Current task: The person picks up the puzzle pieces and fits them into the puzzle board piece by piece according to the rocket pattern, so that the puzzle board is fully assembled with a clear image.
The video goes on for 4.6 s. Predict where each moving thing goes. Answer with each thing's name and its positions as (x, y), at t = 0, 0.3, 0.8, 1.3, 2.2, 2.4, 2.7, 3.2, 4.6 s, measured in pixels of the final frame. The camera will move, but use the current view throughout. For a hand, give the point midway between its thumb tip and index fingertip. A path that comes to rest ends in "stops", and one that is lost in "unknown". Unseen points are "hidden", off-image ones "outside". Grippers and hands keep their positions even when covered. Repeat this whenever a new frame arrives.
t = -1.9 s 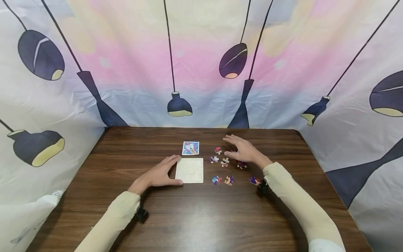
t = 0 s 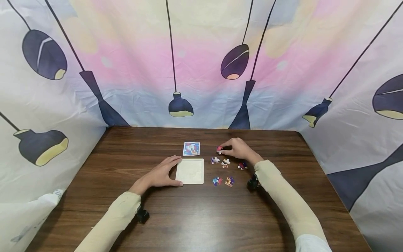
red corner puzzle piece: (219, 150) (216, 148) (204, 152) (193, 157) (187, 163) (186, 163) stops
right hand: (216, 149) (213, 148) (200, 153) (189, 158) (182, 164) (183, 164) (182, 164) (180, 164) (224, 148)

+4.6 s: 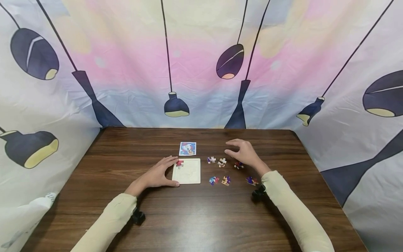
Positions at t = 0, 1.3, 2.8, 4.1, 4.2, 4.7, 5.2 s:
red, white and blue puzzle piece: hidden (231, 153) (229, 149) (196, 156) (194, 158) (188, 161) (187, 163)
right hand: (220, 147) (228, 154) (226, 149) (193, 157) (191, 159) (185, 162) (183, 163)

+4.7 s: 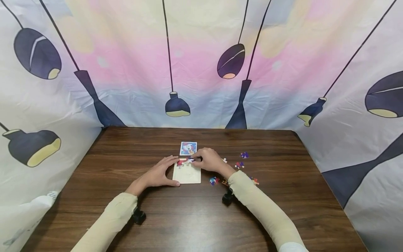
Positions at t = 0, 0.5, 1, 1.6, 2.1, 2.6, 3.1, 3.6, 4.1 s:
right hand: (185, 162) (183, 163) (183, 163) (182, 164) (191, 158) (216, 150) (233, 150) (240, 153) (240, 155)

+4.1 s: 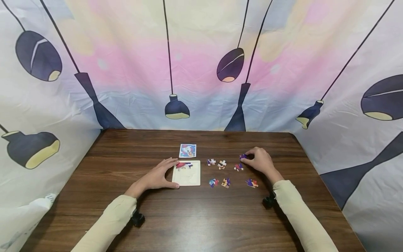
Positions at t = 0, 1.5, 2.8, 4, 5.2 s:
dark purple corner puzzle piece: (243, 157) (238, 154) (200, 161) (194, 165) (194, 166)
right hand: (239, 158) (234, 154) (195, 162) (188, 166) (204, 153)

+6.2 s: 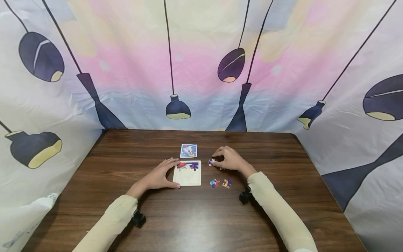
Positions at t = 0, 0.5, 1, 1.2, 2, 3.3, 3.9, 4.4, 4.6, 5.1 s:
purple and white puzzle piece: (212, 162) (211, 162) (209, 160) (203, 162) (184, 168) (180, 171) stops
right hand: (207, 161) (207, 163) (205, 161) (199, 163) (180, 170) (176, 173) (176, 173) (176, 173) (176, 173) (190, 165)

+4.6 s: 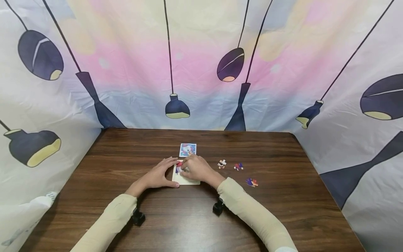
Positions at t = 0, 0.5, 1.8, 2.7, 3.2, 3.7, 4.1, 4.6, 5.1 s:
white center puzzle piece: (222, 164) hidden (222, 164) (222, 163) (218, 161) (206, 162) (198, 165) (190, 169) (186, 170)
right hand: (175, 172) (189, 164) (219, 166) (219, 164) (215, 162) (204, 163) (195, 166) (187, 168) (183, 170)

